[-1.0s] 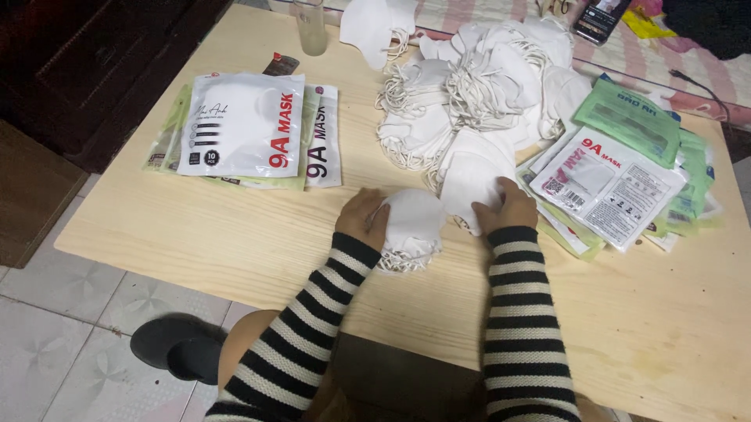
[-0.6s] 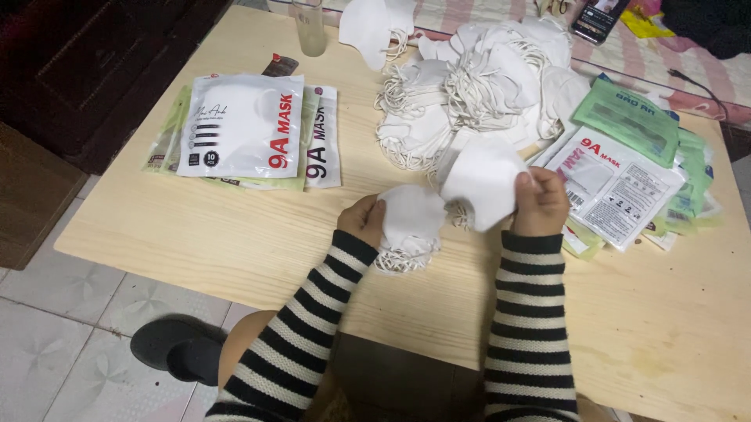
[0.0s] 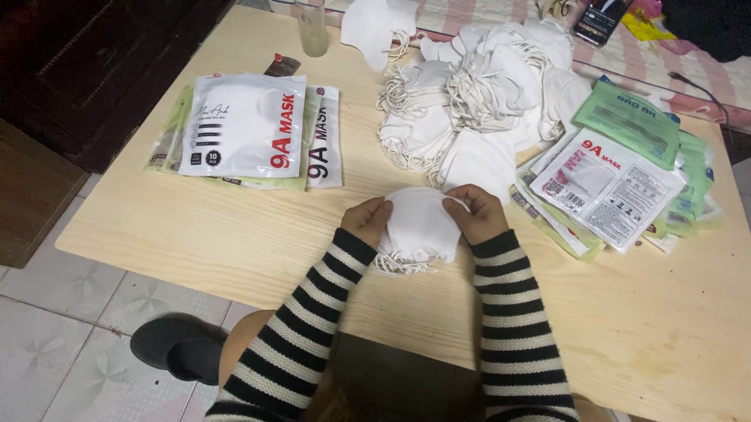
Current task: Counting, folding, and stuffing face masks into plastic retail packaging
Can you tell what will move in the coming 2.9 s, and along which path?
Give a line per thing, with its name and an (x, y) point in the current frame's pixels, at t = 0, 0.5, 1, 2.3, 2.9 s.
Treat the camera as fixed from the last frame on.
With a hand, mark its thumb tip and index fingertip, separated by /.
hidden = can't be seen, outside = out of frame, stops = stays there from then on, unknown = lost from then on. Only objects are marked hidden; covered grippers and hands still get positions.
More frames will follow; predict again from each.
white face mask: (480, 165) (480, 165) (473, 172) (424, 224) (422, 226)
right hand: (447, 200)/(448, 195) (473, 189)/(487, 178) (483, 196)/(497, 185) (473, 190)/(474, 186) (516, 181)/(516, 179)

